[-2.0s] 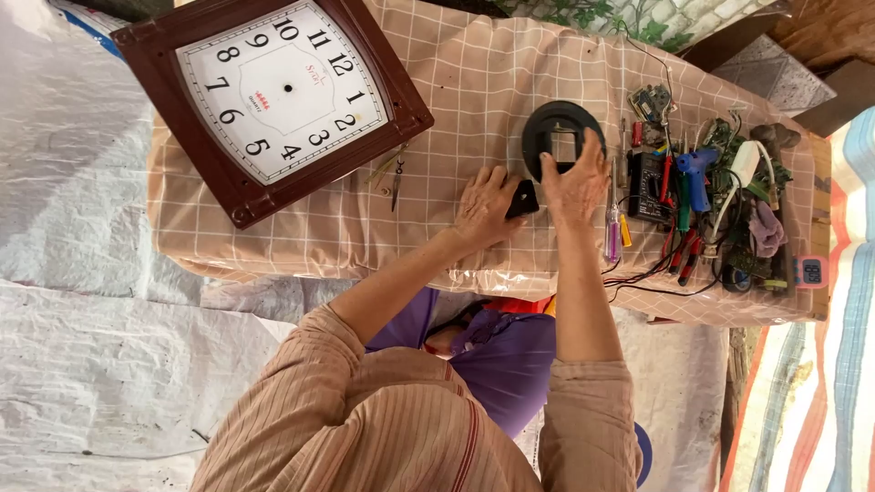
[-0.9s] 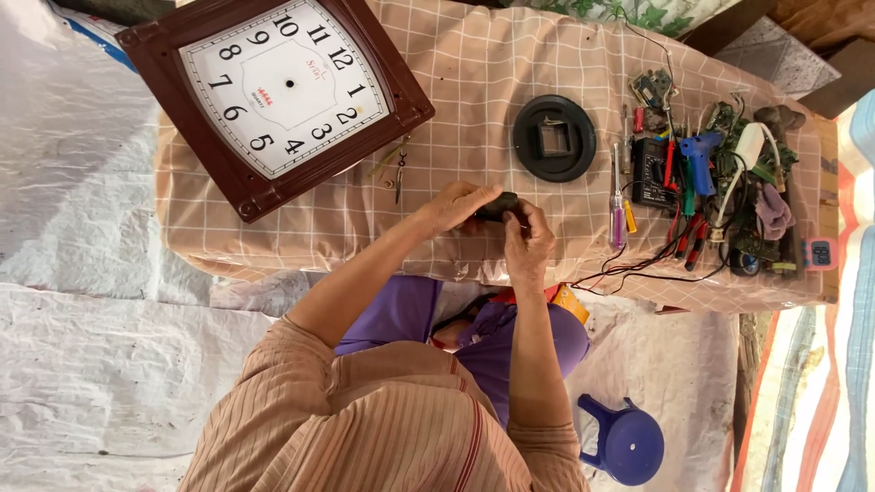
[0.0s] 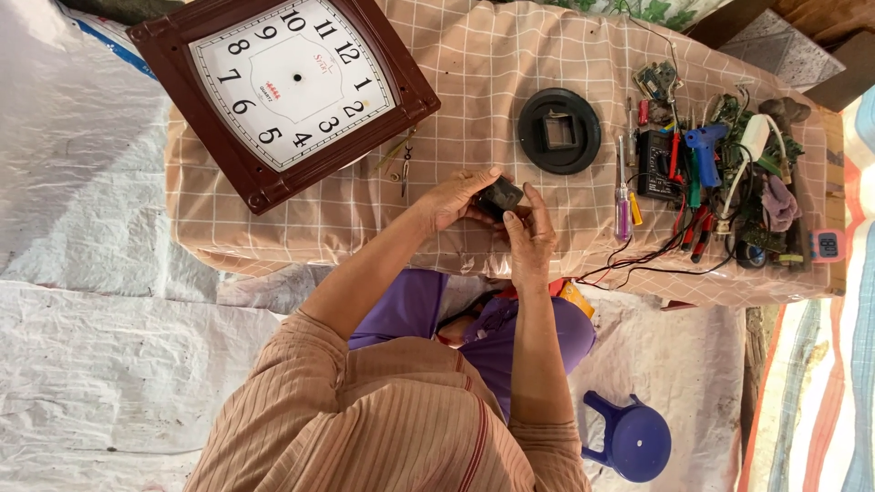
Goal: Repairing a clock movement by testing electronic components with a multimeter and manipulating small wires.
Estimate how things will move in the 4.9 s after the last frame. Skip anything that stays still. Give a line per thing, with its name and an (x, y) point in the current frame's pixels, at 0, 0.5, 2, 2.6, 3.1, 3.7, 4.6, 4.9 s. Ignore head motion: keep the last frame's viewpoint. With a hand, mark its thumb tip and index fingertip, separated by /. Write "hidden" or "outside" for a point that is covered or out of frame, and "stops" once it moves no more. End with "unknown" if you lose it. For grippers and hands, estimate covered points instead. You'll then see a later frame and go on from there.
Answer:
left hand: (503, 166)/(509, 184) (497, 196)/(513, 171) (495, 177)/(510, 177) (496, 171)/(501, 182) (501, 183)/(505, 181) (493, 179)/(508, 169) stops
right hand: (506, 211)/(526, 185) (514, 214)/(522, 200) (488, 205)/(508, 186) (498, 208)/(507, 188) (495, 206)/(506, 189) (481, 209)/(515, 181) (481, 213)/(512, 185) (471, 210)/(512, 191)

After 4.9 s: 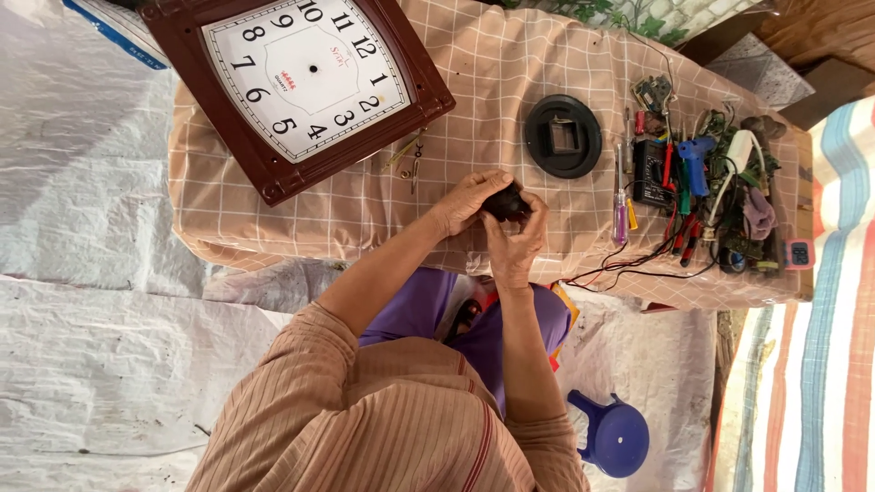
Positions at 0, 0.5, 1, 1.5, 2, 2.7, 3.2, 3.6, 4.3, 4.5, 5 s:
small black clock movement: (506, 204) (506, 202) (507, 199) (508, 201) (514, 202) (494, 174) stops
left hand: (513, 176)/(519, 185) (511, 179)/(516, 184) (508, 180)/(516, 189) (514, 186)/(520, 190) (524, 187)/(522, 193) (498, 159)/(496, 173) (495, 160)/(495, 168) (495, 156)/(494, 167) (497, 157)/(510, 139) (501, 166)/(506, 142) (502, 156)/(505, 141)
right hand: (484, 209)/(525, 192) (502, 205)/(524, 198) (507, 203)/(532, 200) (509, 203)/(524, 196) (512, 211)/(529, 198) (490, 186)/(500, 161) (488, 182)/(501, 158) (488, 186)/(501, 163) (472, 187)/(503, 159) (485, 180)/(506, 157) (486, 181)/(505, 157)

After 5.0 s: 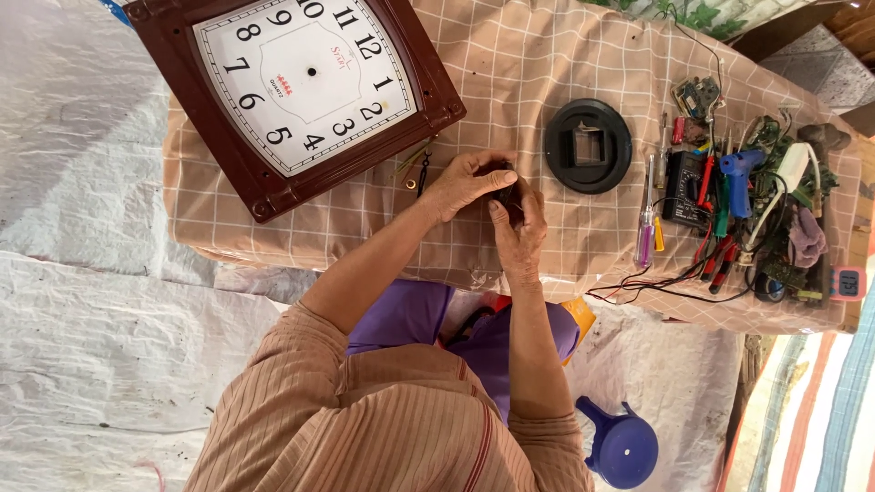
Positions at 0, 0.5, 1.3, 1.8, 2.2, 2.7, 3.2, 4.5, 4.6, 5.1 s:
small black clock movement: (505, 187) (504, 187) (502, 182) (499, 181) (507, 191) (505, 188) (514, 192) (484, 188) (486, 181) (521, 195)
left hand: (513, 174)/(518, 155) (525, 177)/(520, 165) (529, 187)/(516, 167) (522, 176)/(515, 165) (518, 169)/(518, 163) (525, 190)/(524, 173) (514, 181)/(528, 164) (504, 144)/(508, 177) (496, 135)/(508, 175) (518, 192)/(534, 179)
right hand: (495, 199)/(518, 171) (515, 196)/(513, 184) (521, 208)/(522, 198) (517, 203)/(518, 184) (519, 204)/(521, 189) (519, 207)/(518, 196) (495, 197)/(527, 173) (494, 167)/(493, 176) (505, 171)/(492, 166) (501, 204)/(533, 172)

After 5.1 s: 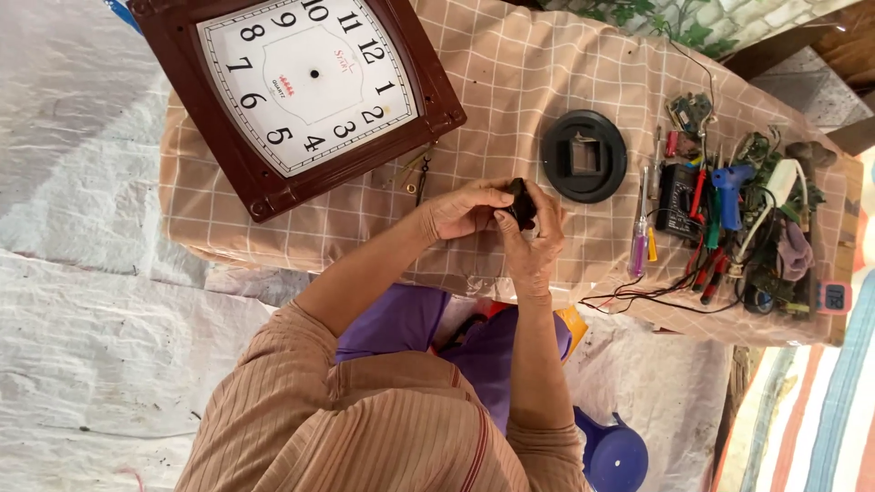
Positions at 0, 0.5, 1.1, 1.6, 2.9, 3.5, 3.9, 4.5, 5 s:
left hand: (515, 200)/(531, 188) (517, 202)/(526, 189) (523, 201)/(531, 196) (516, 187)/(522, 201) (500, 183)/(520, 193) (516, 194)/(537, 196) (504, 196)/(530, 179) (513, 200)/(530, 176) (517, 199)/(524, 183)
right hand: (498, 211)/(530, 180) (513, 215)/(526, 189) (525, 210)/(523, 188) (490, 224)/(528, 182) (494, 227)/(540, 191) (502, 228)/(541, 198) (525, 225)/(545, 204) (525, 224)/(532, 211) (512, 222)/(527, 213)

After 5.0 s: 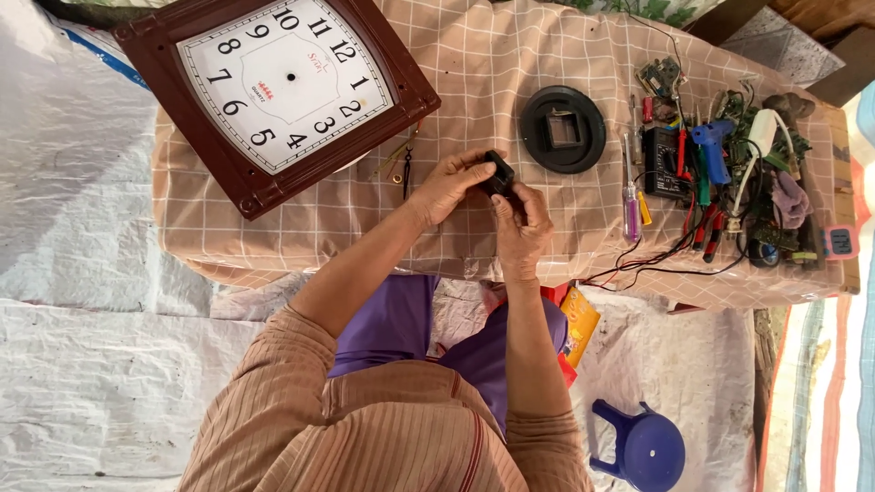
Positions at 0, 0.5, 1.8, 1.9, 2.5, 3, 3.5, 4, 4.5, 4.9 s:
small black clock movement: (498, 174) (494, 172) (504, 190) (503, 190) (499, 195) (494, 192) (491, 195) (492, 197) (503, 193) (508, 186)
left hand: (497, 168)/(503, 153) (492, 159)/(500, 144) (498, 193)/(501, 178) (495, 194)/(501, 185) (495, 200)/(491, 190) (485, 198)/(480, 188) (483, 203)/(483, 189) (475, 196)/(492, 177) (503, 209)/(517, 177) (509, 200)/(523, 174)
right hand: (497, 194)/(510, 184) (494, 195)/(507, 183) (487, 195)/(512, 165) (479, 194)/(509, 167) (481, 197)/(501, 172) (478, 200)/(502, 171) (477, 200)/(493, 175) (473, 204)/(501, 169) (475, 197)/(513, 167) (488, 194)/(526, 160)

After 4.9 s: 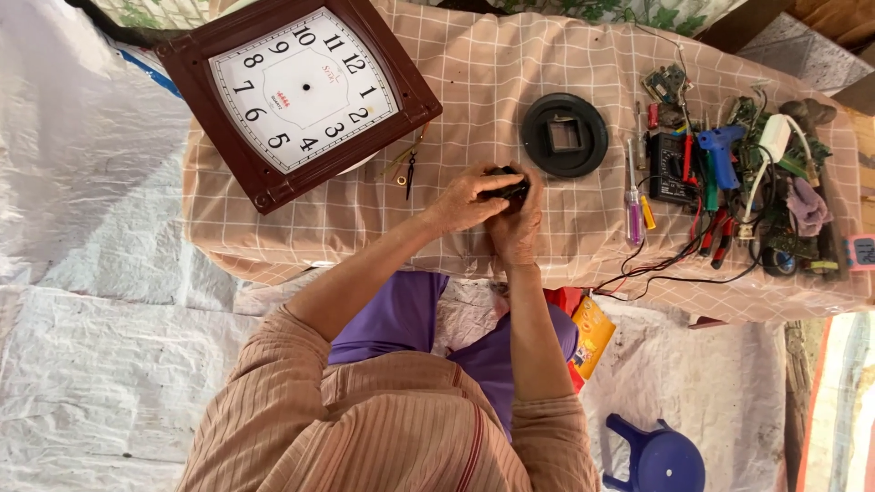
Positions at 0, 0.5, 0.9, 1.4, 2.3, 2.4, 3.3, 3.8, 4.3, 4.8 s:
small black clock movement: (506, 187) (500, 189) (496, 191) (493, 191) (490, 188) (490, 187) (487, 187) (490, 191) stops
translucent clock movement cover: hidden (504, 184) (499, 185) (495, 186) (491, 182) (492, 182) (511, 172) (533, 203) stops
left hand: (507, 201)/(521, 176) (495, 210)/(499, 144) (493, 216)/(492, 150) (491, 210)/(484, 145) (485, 208)/(482, 145) (486, 206)/(481, 145) (491, 214)/(483, 158) (494, 217)/(487, 173) stops
right hand: (488, 195)/(523, 162) (489, 194)/(512, 174) (488, 198)/(502, 179) (489, 195)/(502, 179) (484, 190)/(501, 176) (485, 189)/(501, 176) (501, 177)/(517, 162) (523, 209)/(536, 189) (520, 213)/(532, 197) (511, 231)/(508, 219)

